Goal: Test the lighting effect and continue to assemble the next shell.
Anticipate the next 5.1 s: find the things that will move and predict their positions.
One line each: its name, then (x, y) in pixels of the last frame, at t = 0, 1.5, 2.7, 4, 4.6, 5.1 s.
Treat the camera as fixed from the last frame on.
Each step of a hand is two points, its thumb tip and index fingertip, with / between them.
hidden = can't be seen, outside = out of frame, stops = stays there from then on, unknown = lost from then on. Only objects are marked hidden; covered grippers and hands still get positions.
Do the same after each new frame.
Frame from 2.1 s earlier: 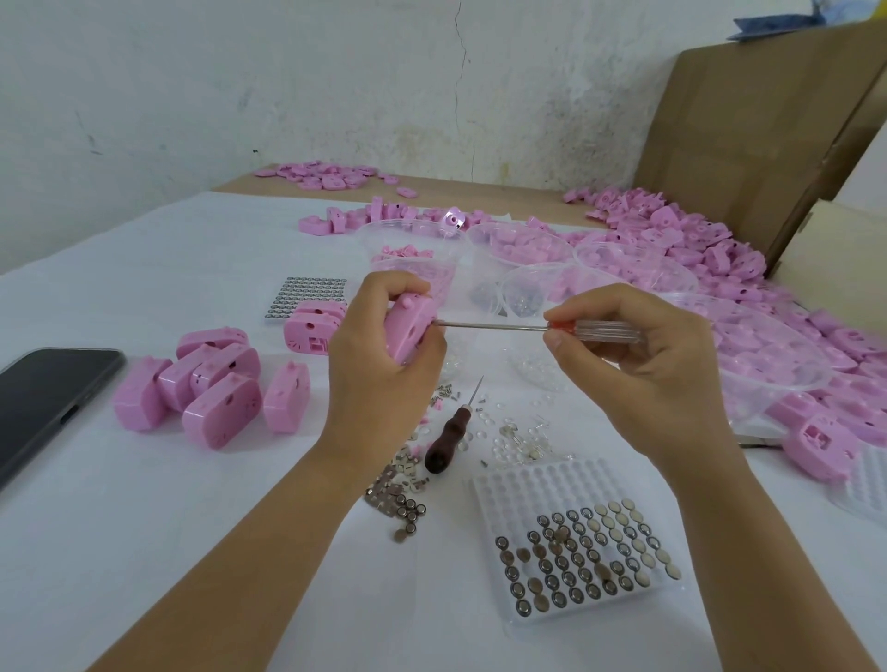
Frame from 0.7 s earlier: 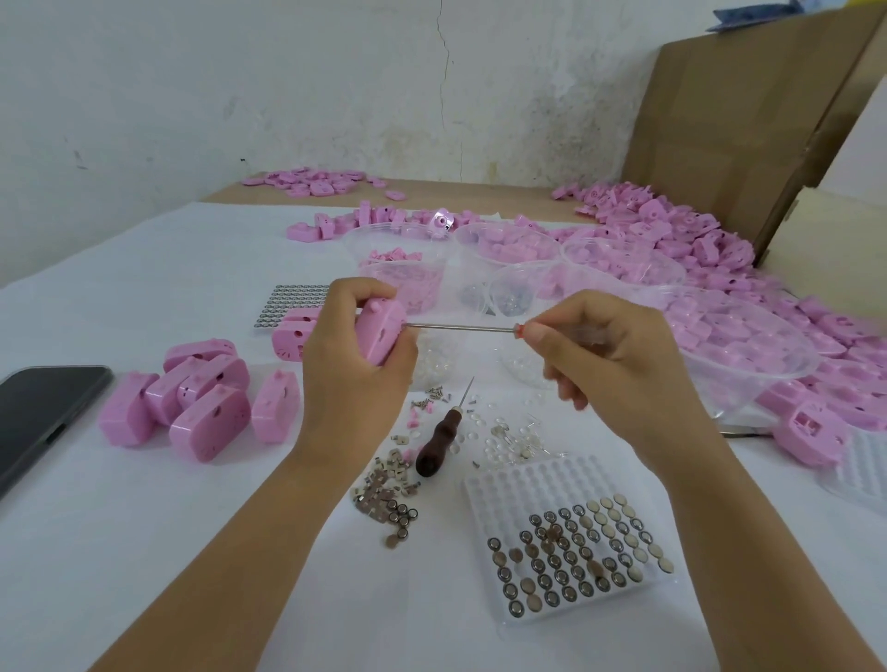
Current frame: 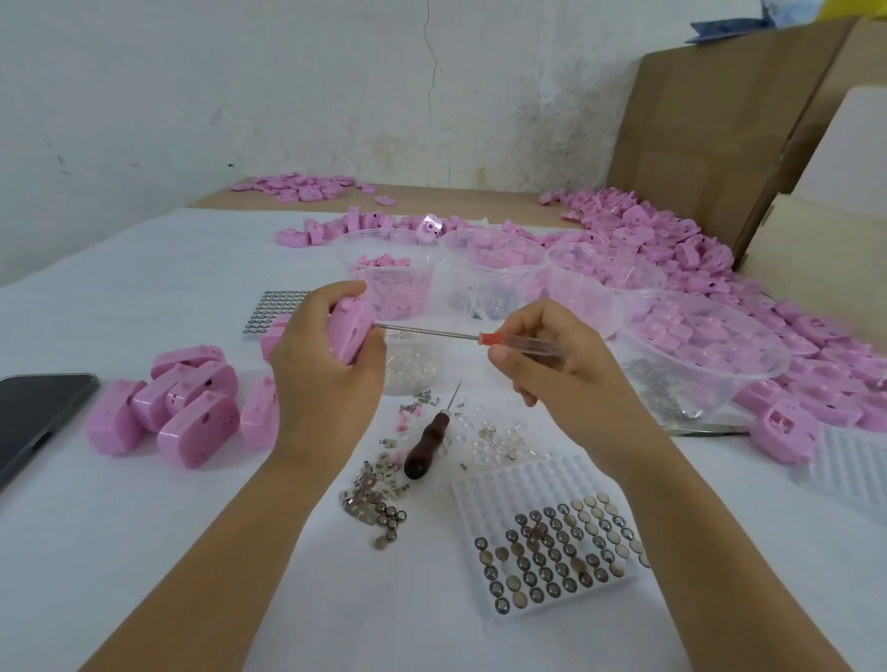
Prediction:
pink toy camera shell: (349, 327) (349, 326) (366, 344) (385, 349) (408, 359) (369, 338)
clear-handled screwdriver with red collar: (489, 338) (484, 367) (472, 399) (441, 371) (450, 370) (491, 374)
left hand: (377, 323)/(364, 283) (376, 320)/(370, 283) (393, 339)/(394, 307) (401, 349)/(410, 309) (411, 360)/(422, 325) (406, 333)/(394, 301)
right hand: (484, 345)/(492, 346) (481, 339)/(463, 392) (459, 373)/(450, 413) (444, 372)/(483, 413) (448, 377)/(469, 420) (459, 360)/(475, 395)

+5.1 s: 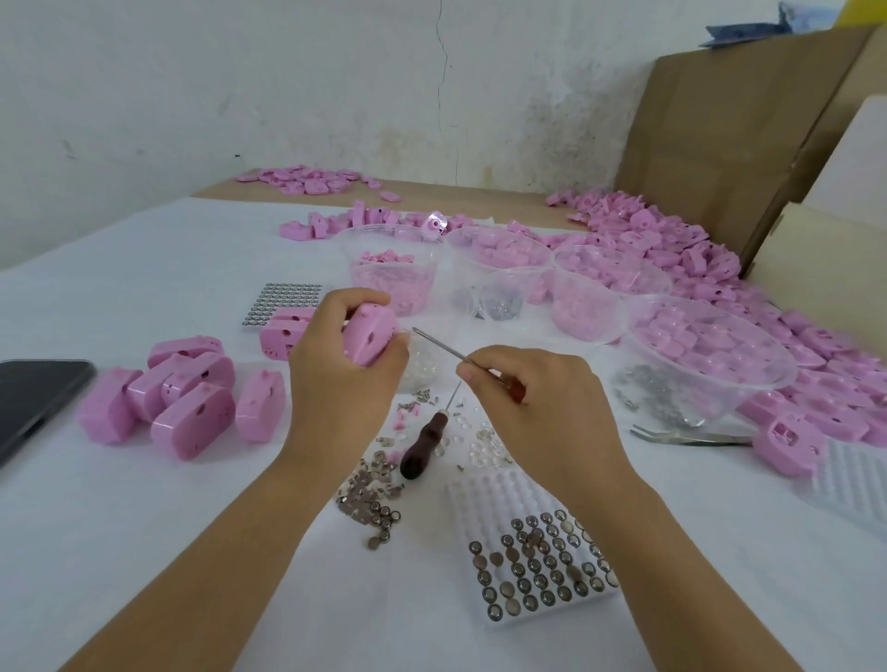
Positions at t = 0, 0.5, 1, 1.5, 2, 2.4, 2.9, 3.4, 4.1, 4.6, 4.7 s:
pink toy camera shell: (369, 334) (380, 339) (383, 340) (383, 340) (382, 340) (383, 341) (399, 351) (411, 359) stops
clear-handled screwdriver with red collar: (492, 376) (481, 377) (474, 375) (473, 374) (473, 375) (472, 375) (475, 388) (453, 383) (454, 383) (450, 377) (449, 378)
left hand: (407, 330)/(395, 298) (412, 343)/(410, 309) (410, 344)/(413, 308) (410, 343)/(411, 308) (411, 344)/(412, 309) (408, 344)/(412, 313) (419, 341)/(430, 313) (419, 346)/(429, 322) (417, 348)/(431, 324) (408, 348)/(426, 328) (409, 337)/(424, 323)
right hand: (460, 360)/(475, 396) (458, 362)/(455, 382) (463, 371)/(465, 388) (463, 371)/(465, 387) (462, 375)/(466, 392) (463, 376)/(468, 398) (455, 384)/(473, 443) (454, 377)/(514, 430) (455, 383)/(507, 431) (450, 370)/(490, 427) (450, 381)/(505, 428)

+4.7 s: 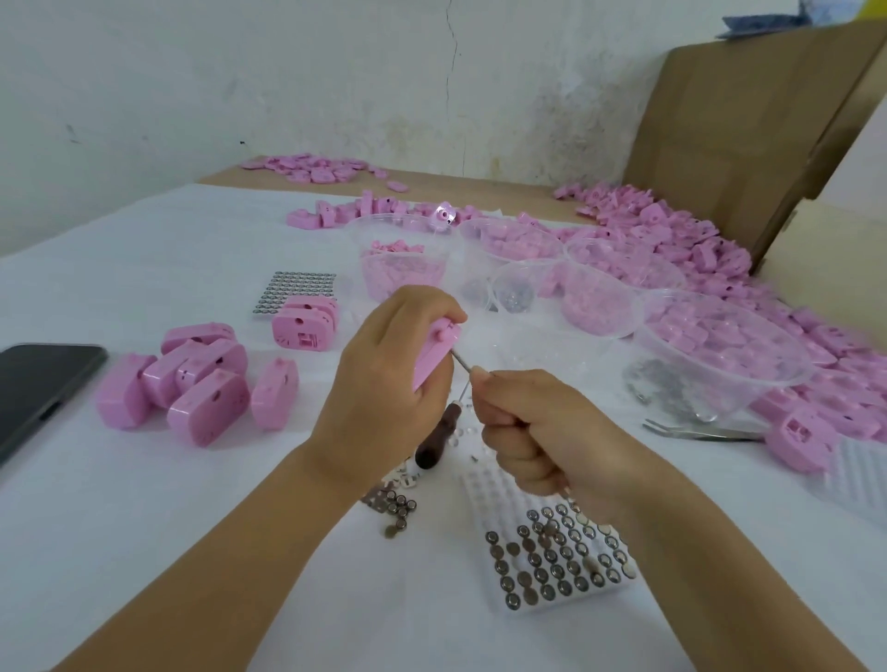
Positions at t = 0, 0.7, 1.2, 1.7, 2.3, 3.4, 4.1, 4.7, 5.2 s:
pink toy camera shell: (434, 351) (428, 348) (426, 344) (424, 349) (430, 352) (436, 336) (417, 410) (437, 352) (422, 377)
clear-handled screwdriver with red collar: (468, 369) (463, 369) (465, 369) (490, 424) (518, 446) hidden hidden hidden hidden
left hand: (428, 326)/(444, 312) (438, 350)/(464, 320) (433, 347)/(456, 315) (456, 349)/(469, 323) (459, 356)/(477, 327) (425, 282)/(469, 309) (400, 272)/(422, 377) (373, 256)/(439, 323) (417, 269)/(430, 355)
right hand: (468, 372)/(526, 419) (468, 365)/(511, 421) (459, 375)/(485, 405) (456, 369)/(491, 414) (459, 366)/(521, 425) (488, 338)/(527, 390) (410, 410)/(460, 444) (465, 356)/(482, 402) (415, 393)/(468, 419)

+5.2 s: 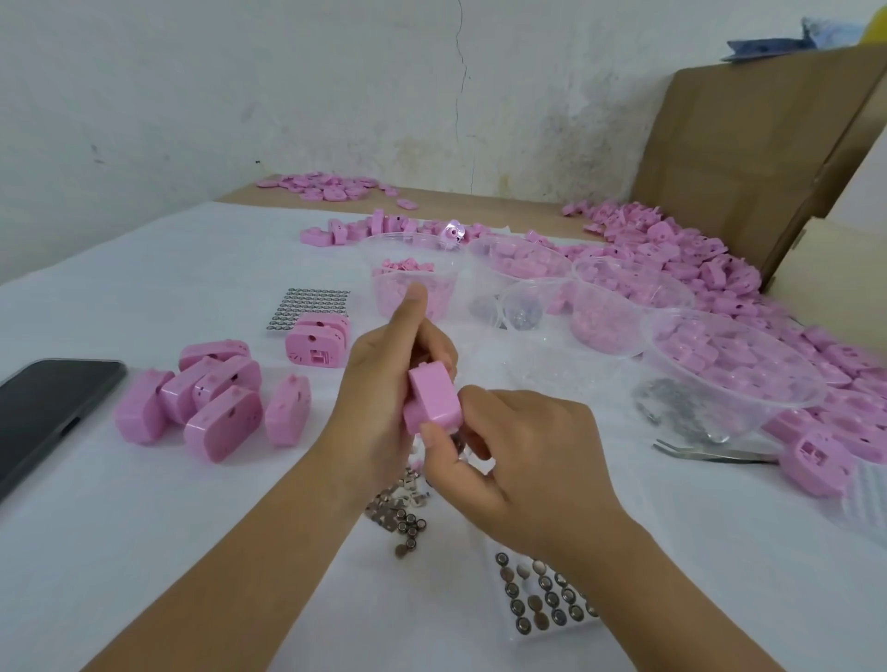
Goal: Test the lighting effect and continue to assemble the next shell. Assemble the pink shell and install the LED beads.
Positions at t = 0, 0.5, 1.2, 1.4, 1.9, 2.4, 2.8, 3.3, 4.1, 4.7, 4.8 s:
pink toy camera shell: (434, 398) (432, 416) (456, 387) (453, 387) (482, 361) (482, 357) (475, 367) (466, 407) (515, 274) (490, 320) (491, 321)
left hand: (430, 292)/(441, 375) (451, 306)/(435, 390) (436, 291)/(461, 363) (421, 291)/(446, 367) (468, 320)/(482, 322) (470, 325)/(490, 322) (468, 341)/(492, 340) (468, 372)/(493, 375) (504, 225)/(480, 233) (479, 273)/(462, 278) (482, 275)/(467, 283)
right hand: (427, 414)/(479, 440) (425, 437)/(472, 476) (431, 404)/(440, 406) (426, 398)/(432, 416) (497, 336)/(482, 352) (468, 380)/(482, 363) (496, 376)/(489, 329) (481, 424)/(499, 425) (533, 317)/(498, 247) (503, 356)/(465, 298) (506, 360)/(465, 298)

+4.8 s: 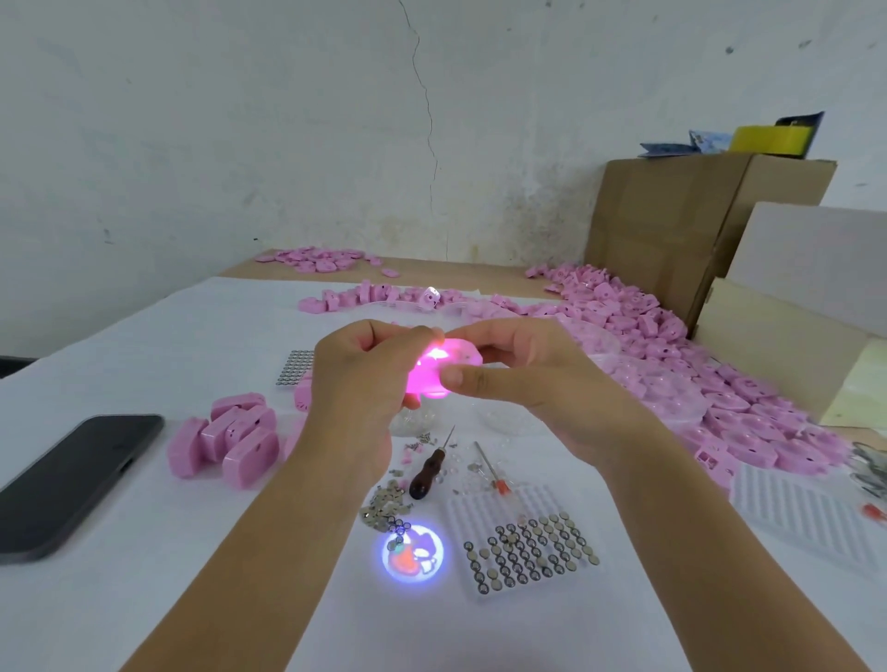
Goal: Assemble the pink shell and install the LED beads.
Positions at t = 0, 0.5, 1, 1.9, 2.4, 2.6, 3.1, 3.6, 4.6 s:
pink toy camera shell: (442, 366) (441, 375) (441, 378) (441, 400) (447, 405) (445, 394) (445, 381) (446, 389) (344, 436)
left hand: (438, 339)/(429, 344) (439, 349)/(427, 351) (438, 350)/(427, 355) (435, 369)/(420, 379) (438, 374)/(425, 381) (440, 362)/(426, 374) (438, 347)/(428, 358) (440, 356)/(431, 371) (331, 449)/(329, 430)
right hand: (444, 384)/(426, 353) (443, 394)/(427, 364) (436, 393)/(454, 363) (430, 408)/(449, 396) (434, 415)/(455, 408) (438, 411)/(462, 389) (445, 405)/(460, 388) (445, 416)/(464, 398) (445, 450)/(445, 452)

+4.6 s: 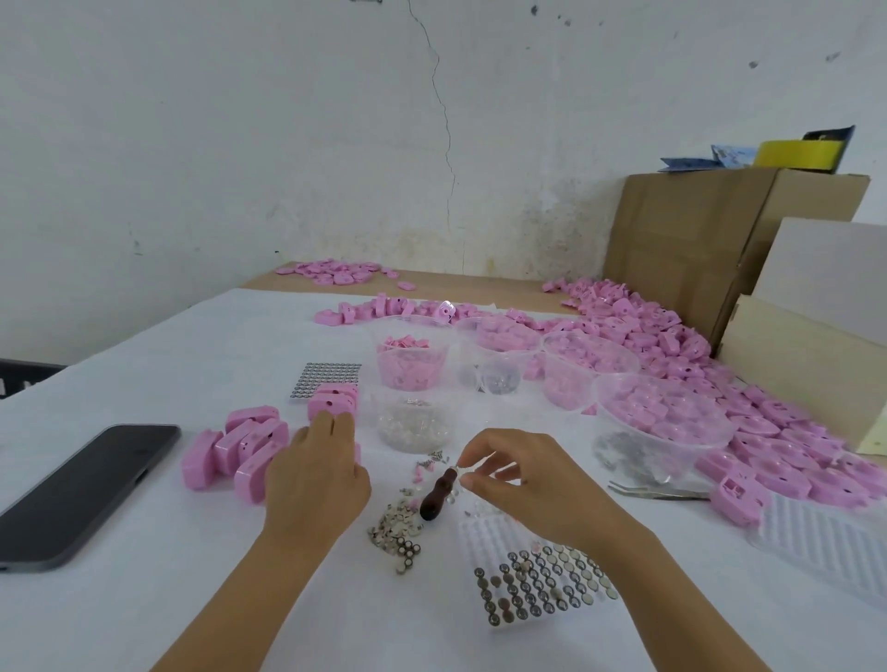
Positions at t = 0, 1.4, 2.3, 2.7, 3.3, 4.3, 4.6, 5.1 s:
pink toy camera shell: (330, 406) (450, 385) (467, 419) (461, 420) (466, 417) (479, 421) stops
left hand: (342, 465)/(341, 446) (452, 387)/(448, 367) (465, 426)/(469, 399) (457, 414)/(471, 405) (466, 420)/(465, 407) (480, 434)/(484, 408) (480, 440)/(485, 413) (474, 439)/(485, 413)
right hand: (457, 471)/(457, 473) (477, 492)/(474, 492) (483, 508)/(475, 507) (496, 463)/(489, 468) (496, 409)/(492, 393) (482, 422)/(498, 412) (480, 428)/(495, 409) (478, 431)/(479, 412)

